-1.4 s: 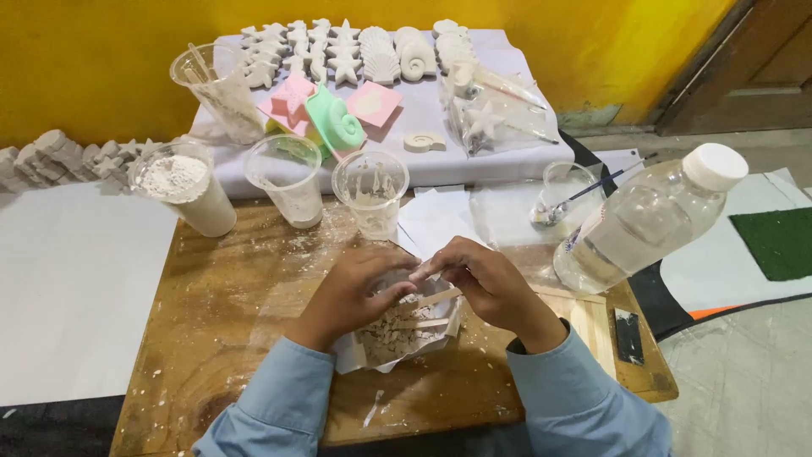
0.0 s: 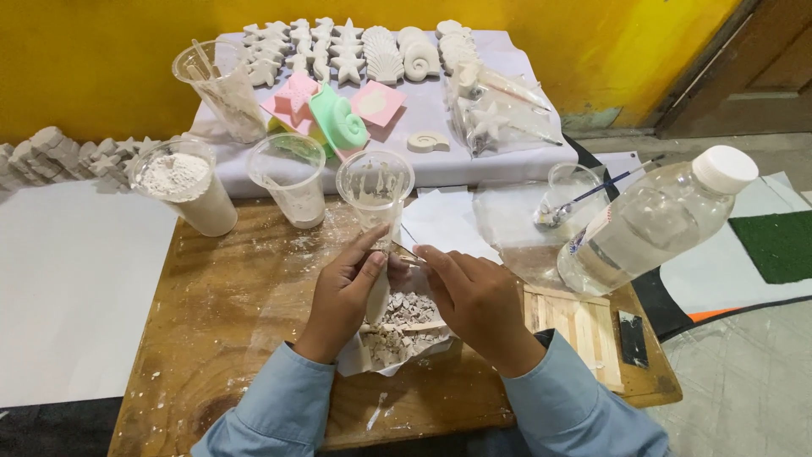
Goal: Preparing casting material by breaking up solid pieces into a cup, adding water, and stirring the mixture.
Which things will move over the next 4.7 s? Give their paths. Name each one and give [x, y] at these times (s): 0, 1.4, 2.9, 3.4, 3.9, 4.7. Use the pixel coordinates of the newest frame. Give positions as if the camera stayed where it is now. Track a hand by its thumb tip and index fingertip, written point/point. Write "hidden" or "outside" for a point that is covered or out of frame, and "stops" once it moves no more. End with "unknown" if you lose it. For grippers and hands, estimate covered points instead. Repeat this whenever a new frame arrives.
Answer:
clear plastic spoon: [384, 264] [394, 268] [398, 257] [399, 257] [392, 255] [396, 249]
small wooden craft stick: [411, 258] [401, 269] [401, 276] [402, 277] [398, 278] hidden
left hand: [380, 256]/[388, 225] [394, 287]/[395, 237] [387, 266]/[395, 233] [394, 270]/[398, 239] [389, 265]/[389, 237] [392, 269]/[396, 243]
right hand: [425, 272]/[417, 257] [411, 278]/[407, 266] [408, 283]/[407, 274] [405, 283]/[405, 275] [404, 283]/[409, 279] [397, 297]/[397, 290]

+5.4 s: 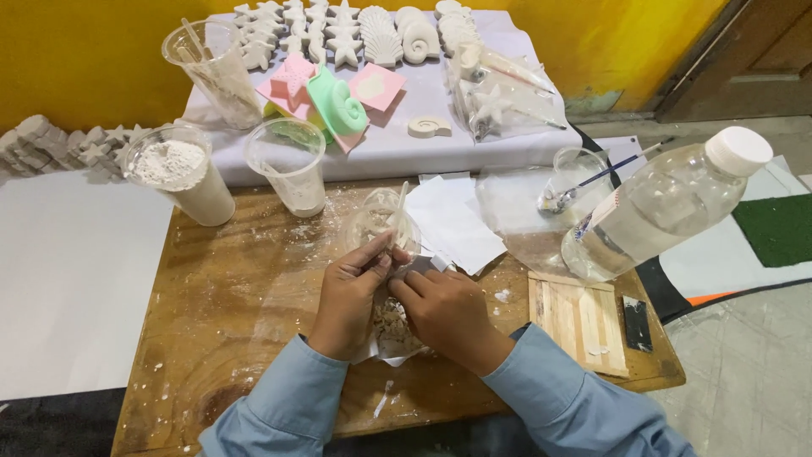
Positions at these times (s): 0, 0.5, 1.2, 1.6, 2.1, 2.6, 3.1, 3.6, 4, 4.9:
clear plastic spoon: [392, 239] [374, 238] [357, 240] [357, 236] [361, 233] [377, 246] [363, 245] stops
small wooden craft stick: hidden [404, 263] [422, 159] [411, 120] [412, 158] [405, 207] [398, 253] [391, 298] stops
clear plastic cup with plaster residue: [383, 221] [383, 221] [380, 173] [371, 164] stops
left hand: [389, 257]/[390, 233] [371, 251]/[369, 222] [356, 257]/[350, 222] [357, 252]/[353, 217] [362, 247]/[362, 211] [375, 251]/[375, 217] [363, 247]/[363, 216] [372, 254]/[364, 223] [371, 252]/[362, 224] [369, 246]/[366, 217]
right hand: [399, 293]/[397, 289] [404, 288]/[410, 280] [412, 172]/[416, 156] [398, 131]/[408, 128] [415, 169]/[423, 166] [439, 296]/[451, 279] [416, 310]/[408, 291] [412, 319]/[404, 302] [411, 316]/[402, 301] [413, 313]/[411, 300]

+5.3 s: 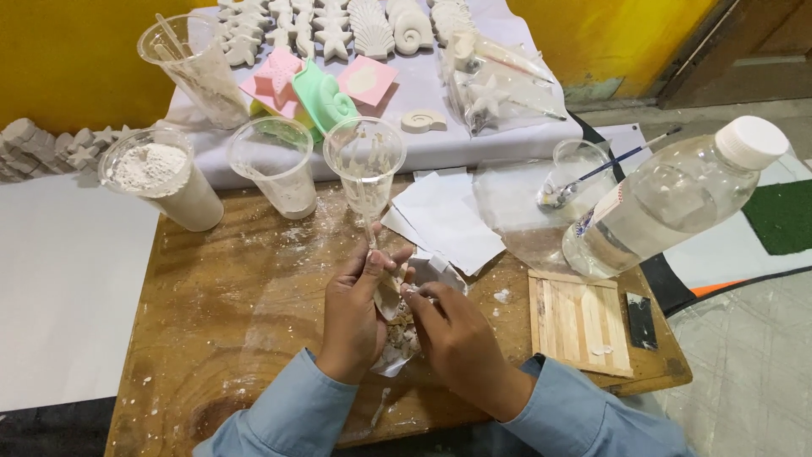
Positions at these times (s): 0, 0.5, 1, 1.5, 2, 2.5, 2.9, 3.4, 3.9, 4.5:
clear plastic spoon: [377, 260] [382, 262] [376, 260] [376, 263] [378, 262] [378, 260] [390, 260] [393, 261] [422, 245] [436, 235]
small wooden craft stick: [402, 279] [406, 282] [392, 311] [392, 320] [403, 304] [400, 306] [411, 291] [441, 274] [466, 278] [486, 268]
left hand: [378, 253]/[379, 226] [384, 255]/[385, 225] [373, 254]/[380, 227] [372, 255]/[380, 227] [372, 257]/[378, 229] [375, 256]/[385, 232] [390, 261]/[400, 237] [403, 271]/[398, 239] [399, 267]/[404, 243] [426, 296]/[427, 284]
right hand: [414, 310]/[407, 289] [413, 306]/[409, 287] [407, 324]/[407, 312] [408, 330]/[407, 322] [415, 314]/[421, 312] [413, 321]/[409, 309] [416, 312]/[412, 299] [447, 289]/[440, 278] [444, 289]/[443, 297] [456, 275]/[449, 276]

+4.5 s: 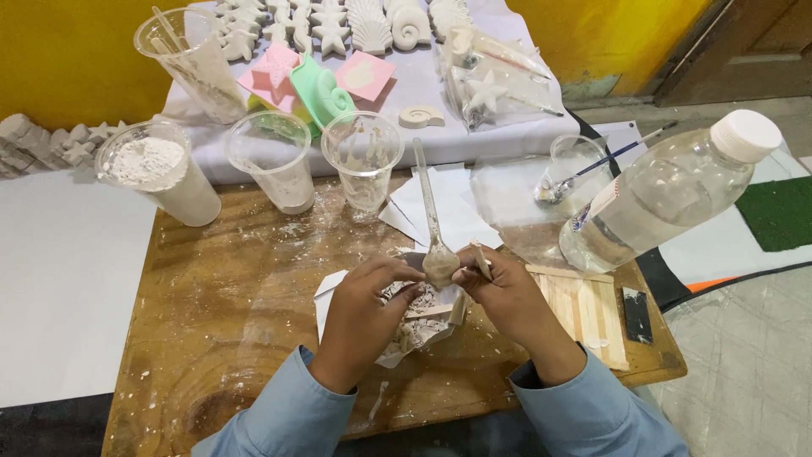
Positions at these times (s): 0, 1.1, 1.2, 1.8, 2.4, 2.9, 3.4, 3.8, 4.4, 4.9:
clear plastic spoon: [433, 228] [392, 259] [391, 259] [392, 258] [381, 254] [375, 252] [374, 252] [373, 251] [384, 256] [388, 258]
small wooden craft stick: [482, 261] [419, 283] [419, 280] [416, 287] [402, 306] [402, 308] [401, 307] [408, 312] [411, 306] [414, 301]
left hand: [422, 289]/[424, 277] [403, 262]/[399, 300] [402, 262]/[398, 298] [403, 261]/[392, 297] [392, 248]/[387, 289] [380, 246]/[380, 285] [383, 246]/[383, 286] [374, 241]/[378, 280] [405, 251]/[404, 294] [405, 256]/[395, 296]
right hand: [453, 269]/[446, 269] [433, 284]/[423, 281] [429, 282]/[421, 278] [429, 283]/[422, 285] [416, 295]/[414, 302] [419, 299]/[415, 306] [419, 299]/[414, 303] [420, 302]/[419, 303] [425, 290]/[417, 296] [433, 286]/[425, 292]

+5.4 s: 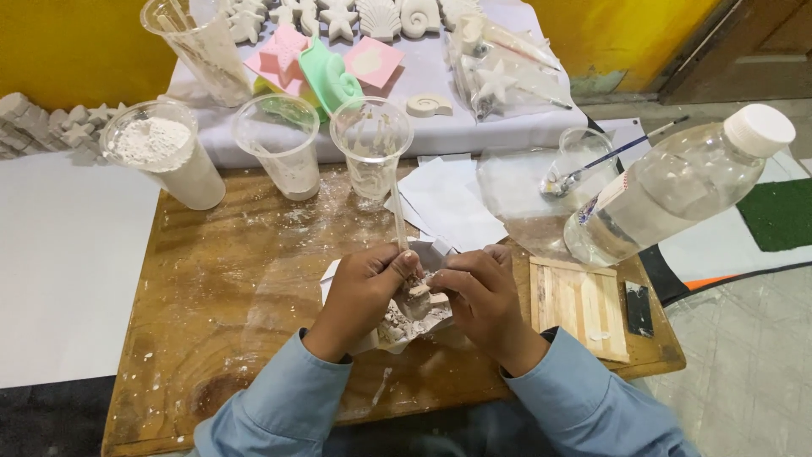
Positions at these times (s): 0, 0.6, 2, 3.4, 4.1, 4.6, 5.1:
clear plastic spoon: [403, 251] [383, 240] [396, 242] [387, 239] [397, 246] stops
small wooden craft stick: [421, 289] [412, 298] [415, 275] [404, 300] [417, 264] [408, 280] [409, 267]
left hand: [416, 251]/[412, 285] [390, 229]/[405, 256] [418, 239]/[409, 283] [395, 233]/[385, 271] [416, 235]/[412, 275] [413, 237]/[422, 264] [408, 237]/[420, 237]
right hand: [439, 275]/[433, 283] [430, 285]/[427, 296] [423, 276]/[411, 277] [423, 290]/[412, 294] [440, 265]/[428, 262] [432, 269]/[419, 274] [430, 268]/[422, 266]

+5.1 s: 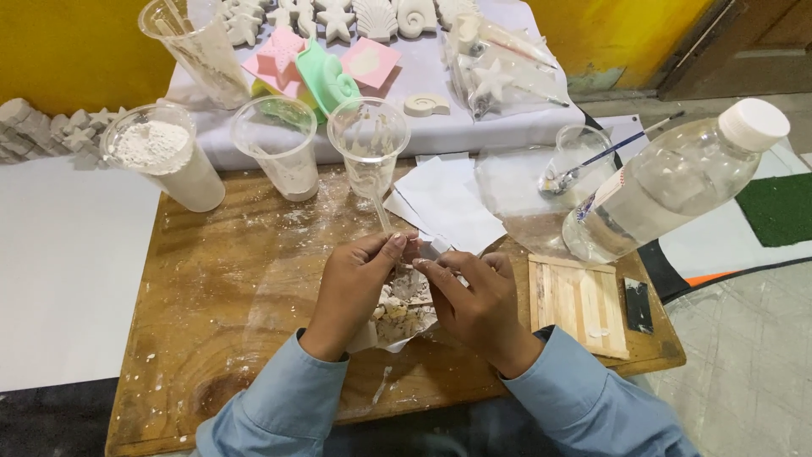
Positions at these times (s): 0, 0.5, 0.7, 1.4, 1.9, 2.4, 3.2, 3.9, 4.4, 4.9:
clear plastic spoon: [391, 244] [383, 244] [394, 251] [398, 261] [398, 256] [400, 259] [384, 239] [376, 234] [380, 241] [371, 236]
small wooden craft stick: [409, 267] [408, 292] [438, 259] [408, 276] [412, 282] [417, 275] [410, 268] [411, 282] [410, 265] [426, 260]
left hand: [406, 236]/[419, 236] [389, 231]/[413, 231] [386, 237]/[403, 221] [396, 243]/[420, 246] [397, 241]/[424, 249] [398, 239]/[411, 264] [380, 227]/[402, 230] [364, 218]/[386, 222] [366, 233]/[380, 245] [351, 226]/[366, 231]
right hand: [429, 267]/[421, 266] [424, 287]/[412, 287] [449, 265]/[437, 260] [437, 271]/[418, 270] [438, 275]/[414, 277] [438, 267]/[418, 273] [428, 269]/[417, 269] [429, 270]/[415, 275] [428, 270]/[417, 266] [429, 265]/[419, 273]

